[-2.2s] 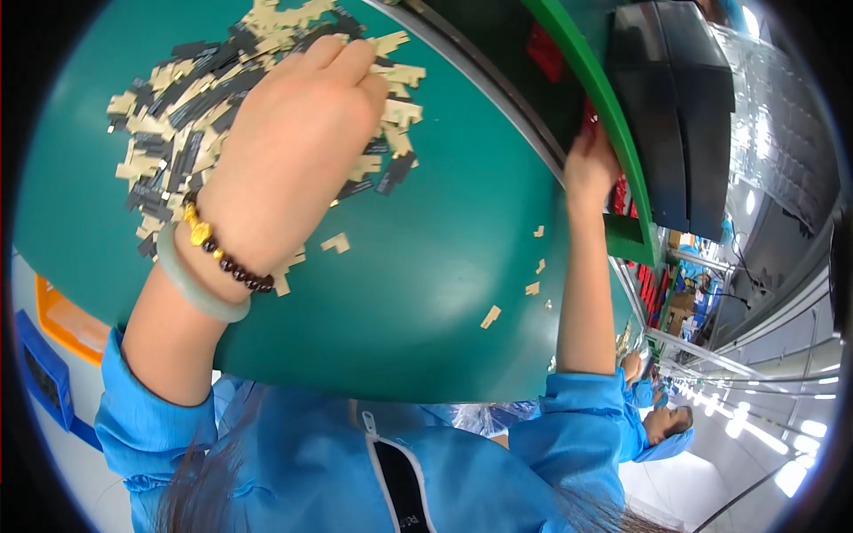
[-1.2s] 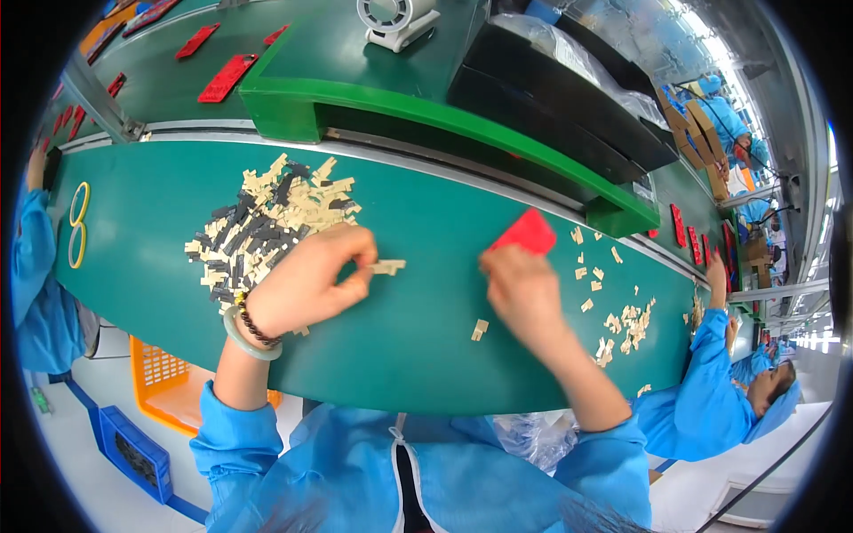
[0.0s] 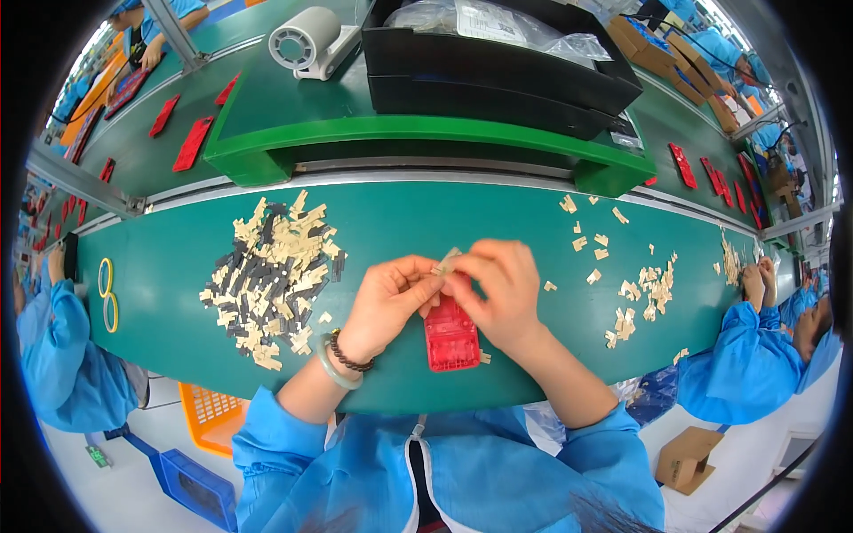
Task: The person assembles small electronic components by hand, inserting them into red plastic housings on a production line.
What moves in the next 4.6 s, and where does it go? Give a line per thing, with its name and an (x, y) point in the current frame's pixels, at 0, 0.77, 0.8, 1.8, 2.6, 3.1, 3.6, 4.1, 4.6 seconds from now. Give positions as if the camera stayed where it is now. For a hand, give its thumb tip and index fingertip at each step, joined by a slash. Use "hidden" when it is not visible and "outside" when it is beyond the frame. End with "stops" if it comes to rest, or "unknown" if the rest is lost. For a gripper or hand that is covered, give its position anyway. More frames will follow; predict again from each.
red plastic housing: (450, 326) (450, 326) (450, 326) (450, 326) (454, 321) (455, 321) (452, 322) (457, 319) (470, 332)
small black adhesive strip: (446, 264) (449, 305) (452, 309) (445, 266) (444, 277) (448, 279) (441, 278) (455, 277) hidden
left hand: (441, 280)/(448, 276) (437, 311)/(441, 300) (434, 311)/(441, 299) (424, 292)/(440, 255) (450, 329)/(444, 302) (449, 334)/(444, 309) (447, 323)/(444, 298) (454, 315)/(451, 292) (455, 315)/(450, 295)
right hand: (455, 270)/(462, 262) (483, 288)/(488, 273) (467, 306)/(473, 289) (450, 291)/(452, 273) (454, 275)/(460, 278) (458, 277)/(462, 280) (452, 279)/(456, 280) (476, 304)/(475, 287) (476, 370)/(469, 353)

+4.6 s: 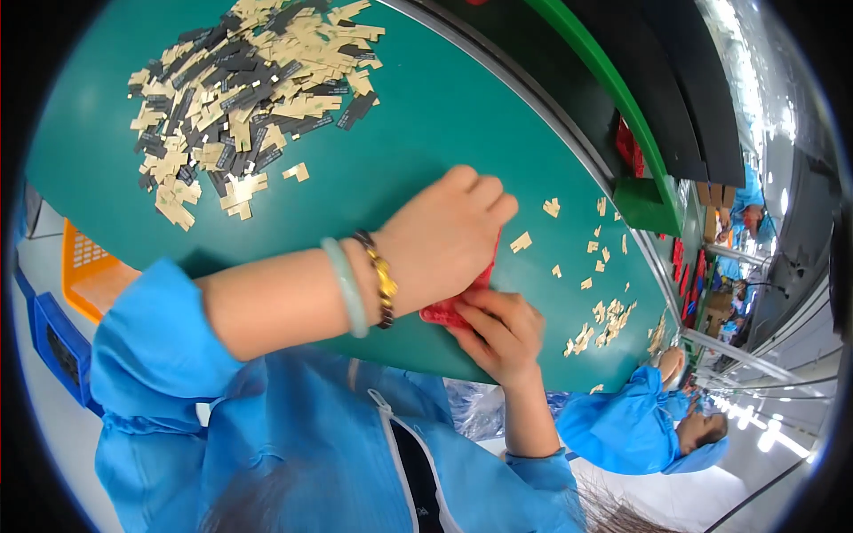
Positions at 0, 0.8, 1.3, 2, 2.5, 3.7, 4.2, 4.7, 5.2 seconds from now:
red plastic housing: hidden (609, 140) (465, 220) (474, 242) (474, 242) (474, 242) (475, 228) (458, 229) (458, 230)
small black adhesive strip: hidden hidden (320, 28) (508, 214) (493, 193) (452, 170) (490, 182) (455, 175) (448, 175)
left hand: (465, 253)/(469, 226) (297, 98)/(317, 67) (306, 18)/(317, 23) (493, 216)/(501, 199) (464, 212)/(475, 204) (429, 166)/(466, 146) (435, 240)/(463, 206) (440, 272)/(447, 220) (436, 272)/(450, 221)
right hand: (450, 325)/(460, 306) (583, 159)/(588, 136) (442, 280)/(439, 257) (525, 212)/(533, 206) (502, 212)/(518, 200) (495, 218)/(508, 197) (503, 187)/(500, 191) (467, 177)/(466, 183) (463, 175)/(460, 181)

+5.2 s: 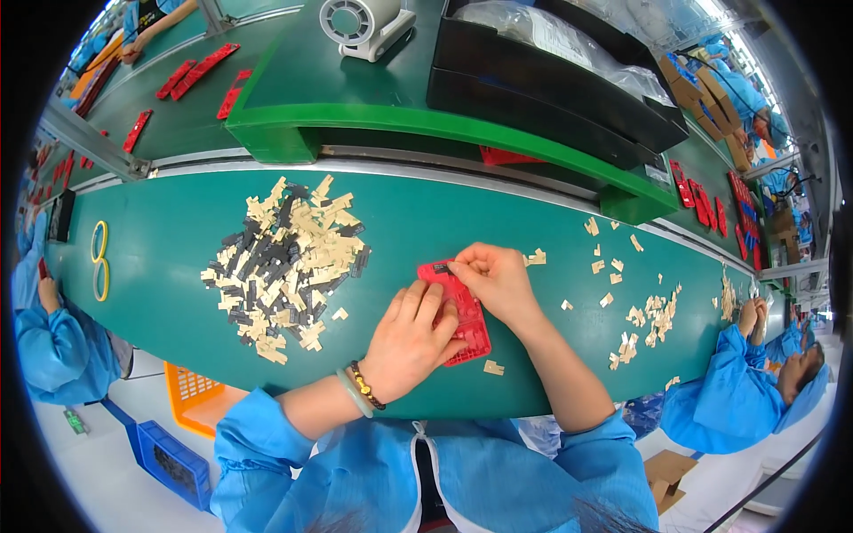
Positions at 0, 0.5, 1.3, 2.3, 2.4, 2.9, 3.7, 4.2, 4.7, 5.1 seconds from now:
red plastic housing: hidden hidden hidden (623, 146) (604, 154) (483, 258) (482, 276) stops
small black adhesive strip: hidden hidden hidden (311, 219) (302, 220) (305, 240) (468, 279) (477, 307) (476, 315) (469, 313)
left hand: (459, 345)/(450, 306) (460, 342)/(455, 295) (461, 299)/(456, 282) (290, 245)/(299, 219) (300, 244)/(298, 219) (298, 247)/(301, 235) (462, 290)/(466, 291) (473, 323)/(473, 310) (462, 328)/(472, 307) (459, 328)/(465, 312)
right hand: (453, 265)/(455, 269) (454, 270)/(460, 258) (479, 353)/(478, 331) (583, 127)/(595, 118) (551, 138)/(559, 126) (457, 304)/(453, 269) (484, 282)/(480, 269) (491, 280)/(491, 275) (476, 325)/(490, 306) (472, 330)/(488, 310)

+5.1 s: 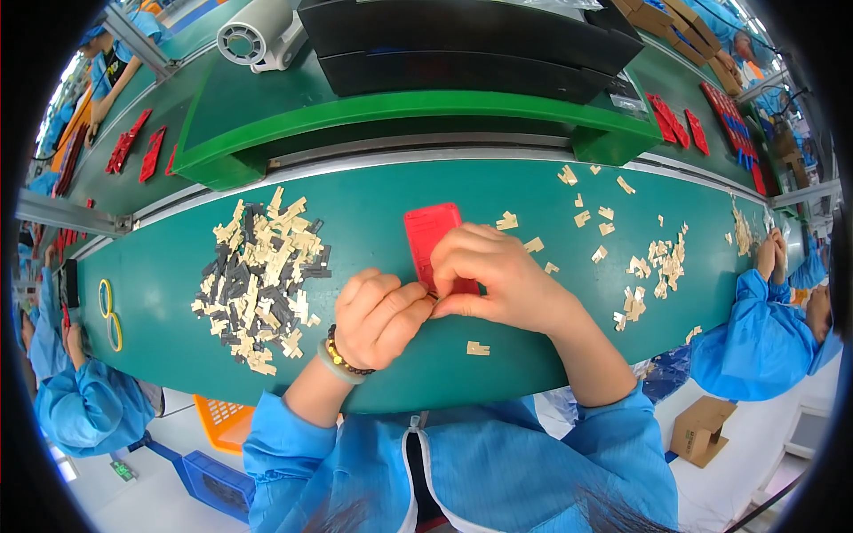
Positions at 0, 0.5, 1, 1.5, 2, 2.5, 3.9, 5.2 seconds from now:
red plastic housing: (440, 251) (440, 251) (448, 259) (452, 260) (451, 259) (459, 261) hidden hidden
red plastic housing: hidden hidden hidden hidden hidden hidden (604, 107) (454, 294)
small black adhesive strip: (432, 297) (424, 258) (451, 215) (433, 214) (429, 211) hidden hidden hidden
left hand: (426, 314)/(425, 297) (418, 264)/(428, 249) (451, 288)/(447, 250) (458, 287)/(445, 249) (453, 286)/(440, 239) (457, 246)/(451, 212) (242, 252)/(234, 232) (443, 272)/(442, 268)
right hand: (439, 315)/(450, 291) (508, 225)/(504, 208) (452, 203)/(457, 209) (435, 205)/(441, 206) (435, 203)/(439, 199) (469, 266)/(473, 245) (607, 127)/(624, 116) (468, 281)/(468, 271)

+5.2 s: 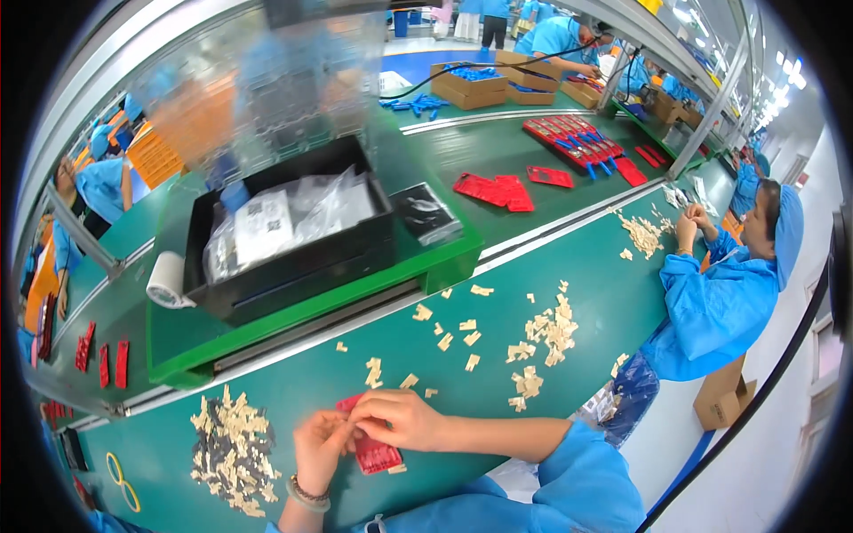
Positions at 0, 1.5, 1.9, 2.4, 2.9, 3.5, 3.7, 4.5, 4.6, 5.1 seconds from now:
small black adhesive strip: (352, 425) (381, 435) (398, 425) (397, 418) (396, 412) (398, 387) (377, 400) (362, 396) stops
left hand: (348, 422)/(348, 419) (377, 440)/(376, 436) (393, 427)/(397, 421) (395, 427)/(397, 416) (385, 423)/(390, 400) (377, 472)/(375, 452) (391, 474)/(377, 450) (388, 444)/(368, 419) (387, 443)/(367, 419) (380, 445)/(363, 420)
right hand: (361, 426)/(355, 420) (384, 444)/(385, 428) (405, 431)/(406, 419) (409, 428)/(407, 421) (408, 423)/(401, 406) (405, 386)/(404, 379) (385, 396)/(385, 393) (364, 392)/(370, 392) (364, 392)/(370, 392) (355, 401)/(360, 400)

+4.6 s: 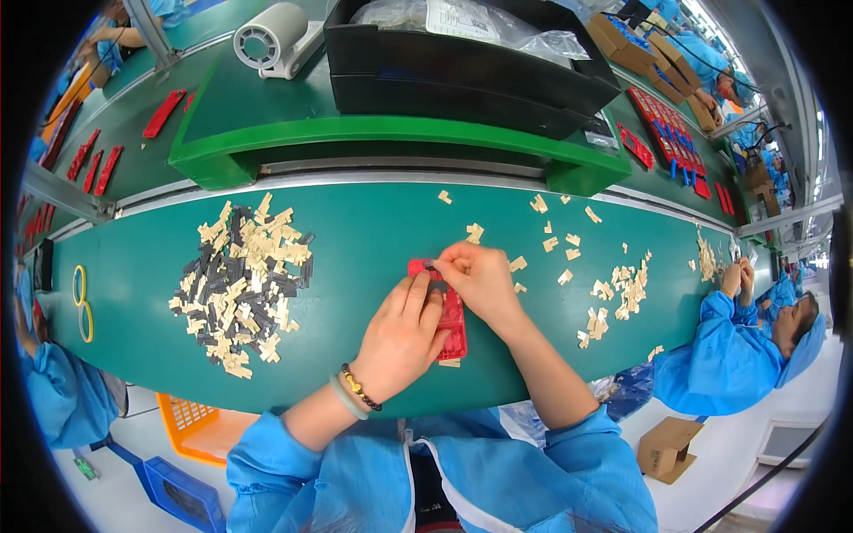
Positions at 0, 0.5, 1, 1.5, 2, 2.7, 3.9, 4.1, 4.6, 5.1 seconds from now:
red plastic housing: (440, 309) (424, 320) (431, 312) (432, 316) (369, 253) hidden hidden hidden hidden hidden
left hand: (443, 331)/(435, 294) (432, 330)/(431, 294) (436, 325)/(433, 287) (440, 302)/(443, 264) (276, 271)/(252, 224) (228, 272)/(212, 244) (257, 354)/(241, 306) (239, 333)/(220, 293) (350, 404)/(344, 363) (285, 345)/(280, 313)
right hand: (437, 263)/(443, 266) (424, 270)/(428, 270) (445, 293)/(444, 279) (449, 352)/(452, 332) (402, 306)/(396, 294) (528, 270)/(541, 230) (449, 280)/(453, 237) (552, 262)/(568, 230) (506, 223)/(517, 190) (533, 261)/(546, 234)

